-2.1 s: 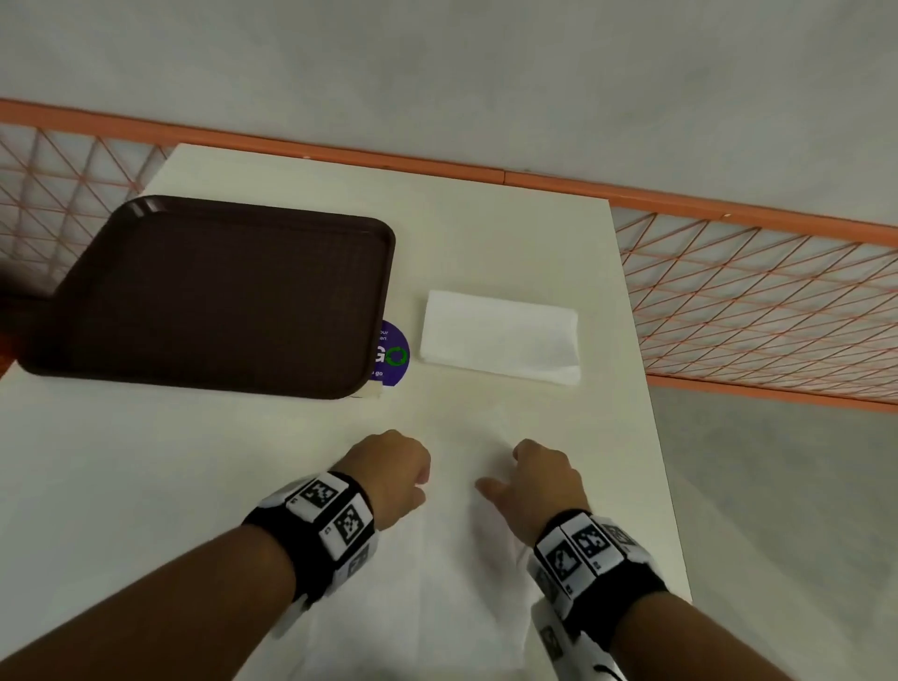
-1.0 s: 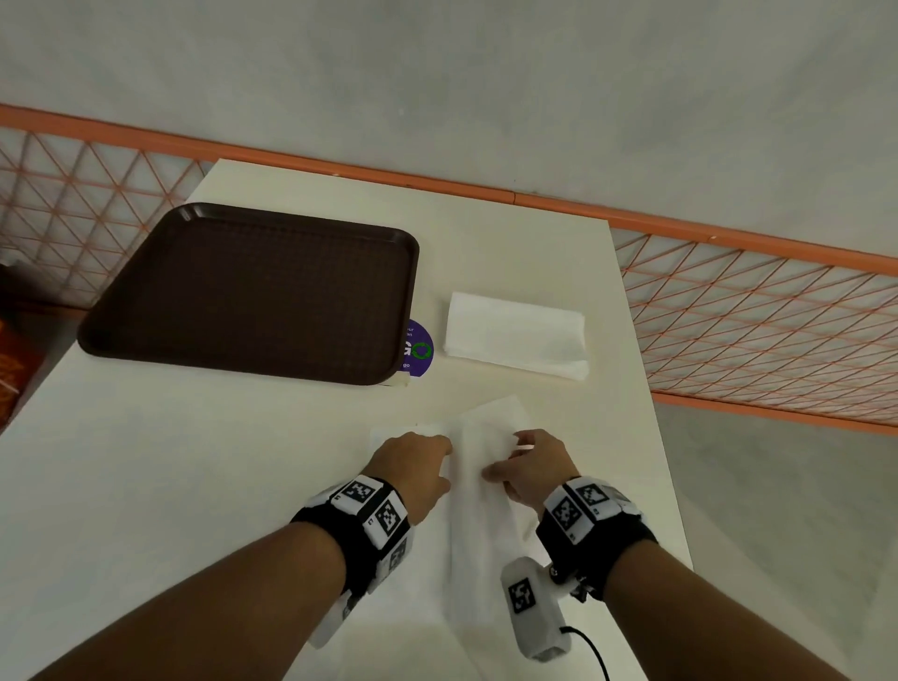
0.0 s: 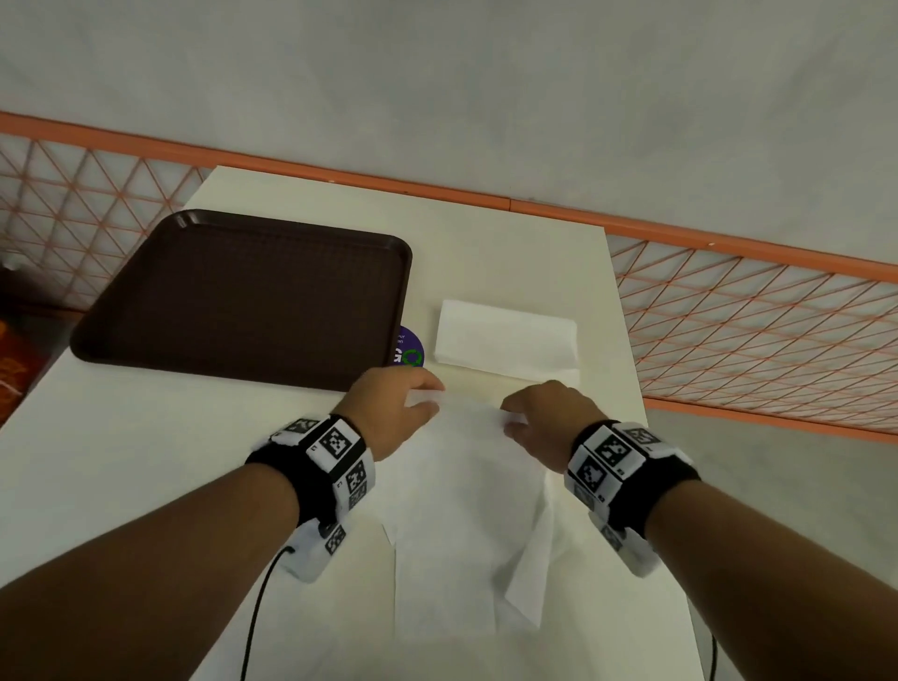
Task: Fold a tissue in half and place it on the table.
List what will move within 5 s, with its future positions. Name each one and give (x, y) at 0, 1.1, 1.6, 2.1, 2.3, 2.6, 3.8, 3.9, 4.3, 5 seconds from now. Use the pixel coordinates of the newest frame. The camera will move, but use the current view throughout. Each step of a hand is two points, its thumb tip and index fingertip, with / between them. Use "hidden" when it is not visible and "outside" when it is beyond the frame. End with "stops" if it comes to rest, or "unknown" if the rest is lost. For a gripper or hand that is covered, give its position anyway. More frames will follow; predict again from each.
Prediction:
white paper tissue: (466, 463) (471, 504) (474, 505) (483, 449) (496, 411) (511, 371) (512, 341) stops
white paper tissue: (456, 583) (456, 583) (456, 583) (456, 583) (456, 583) (456, 583) (456, 583) (456, 583) (478, 536) (469, 547)
left hand: (436, 401)/(441, 385) (474, 456)/(479, 426) (469, 463)/(477, 437) (452, 438)/(443, 437) (450, 388)/(444, 385) (457, 342)/(456, 346) (458, 312)/(427, 324) (461, 331)/(436, 327) (477, 499)/(469, 487) (439, 445)/(449, 433)
right hand: (508, 422)/(506, 428) (497, 461)/(500, 456) (497, 488)/(498, 476) (538, 440)/(555, 442) (565, 399)/(575, 405) (575, 362)/(583, 367) (577, 358)/(583, 365) (562, 391)/(572, 401) (520, 511)/(549, 506) (498, 475)/(487, 470)

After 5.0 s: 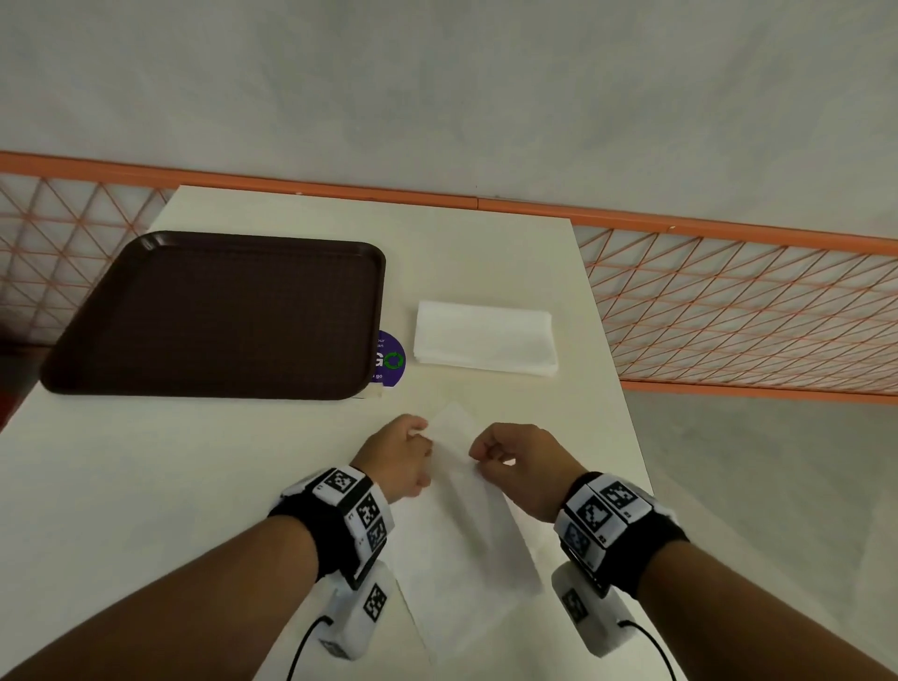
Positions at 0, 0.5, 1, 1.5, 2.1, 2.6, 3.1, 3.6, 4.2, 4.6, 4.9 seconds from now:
white paper tissue: (460, 534) (445, 496) (443, 487) (435, 541) (444, 550) (445, 546) (450, 551) (455, 538) (453, 532) stops
left hand: (427, 442)/(436, 430) (415, 420)/(405, 440) (405, 425)/(407, 437) (413, 437)/(402, 446) (423, 519)/(428, 485) (426, 528)/(433, 480) (440, 510)/(440, 462) (458, 477)/(449, 471) (424, 456)/(412, 440) (435, 523)/(422, 495) (428, 527)/(396, 491)
right hand: (485, 466)/(474, 461) (457, 477)/(480, 418) (508, 425)/(490, 412) (507, 515)/(484, 514) (467, 523)/(467, 515) (469, 504)/(477, 479) (471, 505)/(479, 480) (469, 489)/(474, 495) (503, 477)/(498, 436) (491, 510)/(484, 497) (495, 509)/(513, 468)

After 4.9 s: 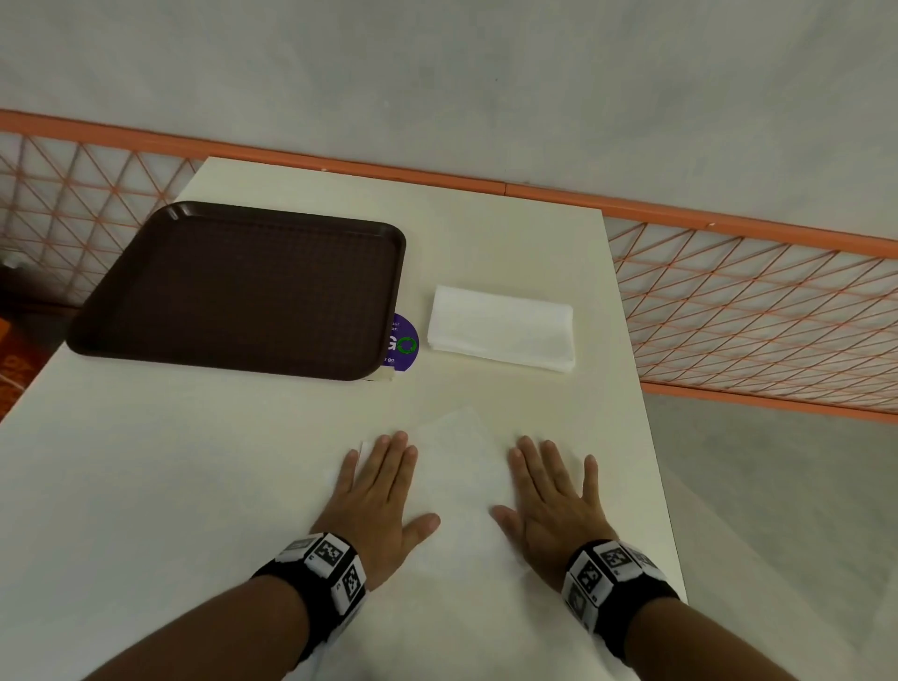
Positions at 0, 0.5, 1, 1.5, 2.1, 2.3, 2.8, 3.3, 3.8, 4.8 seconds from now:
white paper tissue: (463, 517) (463, 517) (456, 508) (466, 431) (502, 318) (495, 324) (489, 321) (499, 326) stops
white paper tissue: (453, 465) (453, 465) (453, 465) (453, 465) (453, 465) (453, 465) (453, 465) (453, 465) (427, 484) (476, 523)
left hand: (429, 514)/(401, 476) (429, 502)/(402, 466) (428, 472)/(414, 442) (432, 416)/(430, 407) (448, 284)/(434, 300) (443, 294)/(426, 300) (444, 296)/(429, 295) (431, 464)/(418, 424) (417, 445)/(414, 435) (479, 451)/(474, 437)
right hand: (499, 503)/(521, 462) (485, 510)/(492, 458) (485, 480)/(494, 463) (513, 422)/(520, 422) (555, 308)/(552, 301) (545, 318)/(543, 308) (537, 328)/(541, 316) (466, 469)/(490, 438) (484, 476)/(504, 476) (522, 430)/(500, 431)

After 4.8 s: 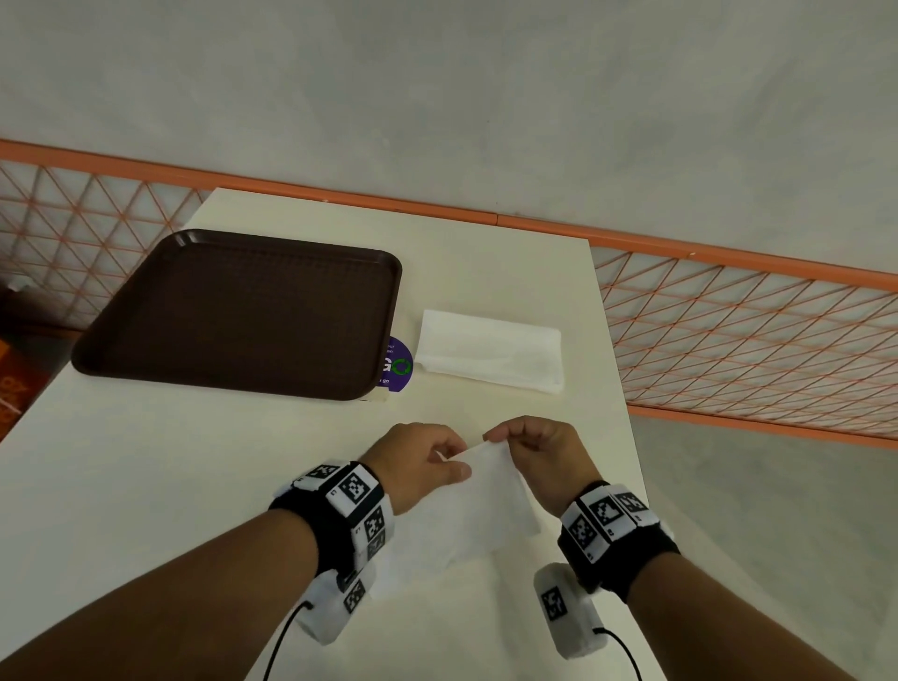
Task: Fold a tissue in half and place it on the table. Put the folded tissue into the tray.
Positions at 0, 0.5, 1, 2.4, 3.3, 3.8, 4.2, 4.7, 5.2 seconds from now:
white paper tissue: (456, 517) (457, 505) (458, 521) (453, 513) (488, 347) (489, 363) (488, 361) (473, 358) hidden
left hand: (469, 469)/(465, 455) (472, 462)/(465, 460) (410, 481)/(400, 488) (441, 505)/(425, 466) (447, 320)/(430, 333) (453, 325)/(427, 341) (455, 325)/(421, 342) (449, 325)/(420, 346) (457, 345)/(424, 348)
right hand: (510, 448)/(489, 448) (494, 461)/(492, 460) (512, 487)/(513, 491) (475, 514)/(483, 468) (542, 341)/(550, 345) (530, 340)/(556, 356) (527, 331)/(560, 328) (484, 388)/(484, 314) (483, 343)/(498, 328)

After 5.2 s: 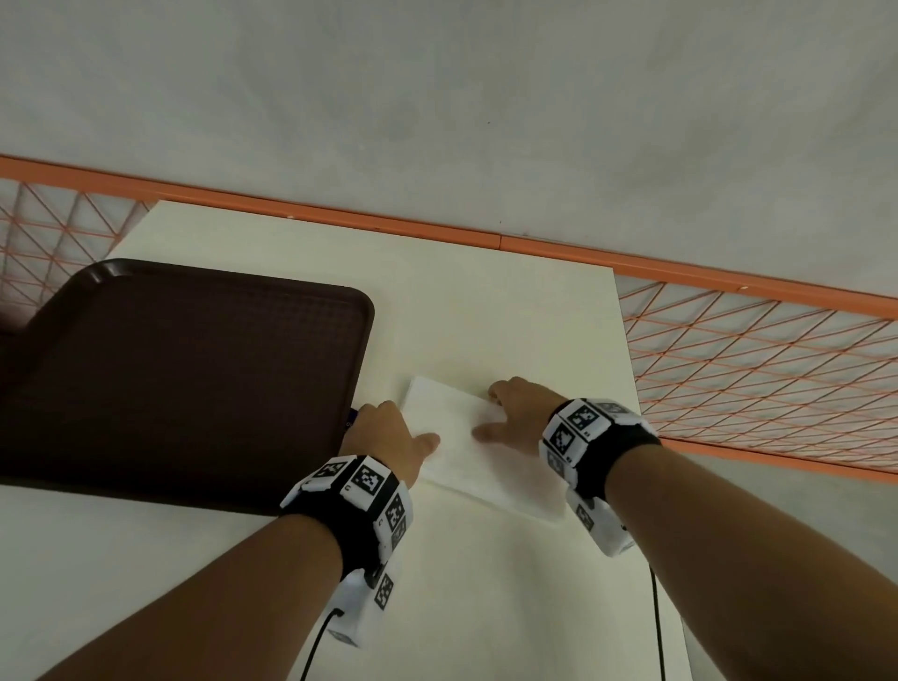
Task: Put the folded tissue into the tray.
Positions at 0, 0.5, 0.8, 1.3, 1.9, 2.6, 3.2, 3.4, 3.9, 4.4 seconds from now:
stack of folded white tissues: (477, 452) (475, 481) (470, 493) (447, 517) (423, 577) (138, 543) (52, 471) (136, 422) (259, 379) (249, 389)
stack of folded white tissues: hidden hidden hidden hidden hidden hidden outside (15, 418) (92, 379) (110, 383)
left hand: (436, 431)/(394, 428) (428, 447)/(395, 428) (428, 439)/(390, 410) (376, 443)/(449, 481) (369, 525)/(398, 529) (117, 466)/(208, 471) (19, 425)/(46, 431) (16, 364)/(31, 371) (95, 333)/(102, 338) (95, 342)/(49, 332)
right hand: (470, 430)/(493, 399) (459, 466)/(487, 443) (462, 470)/(484, 452) (455, 502)/(447, 481) (443, 546)/(468, 523) (183, 511)/(179, 512) (62, 457)/(66, 437) (155, 399)/(160, 387) (276, 358)/(303, 356) (259, 378)/(295, 369)

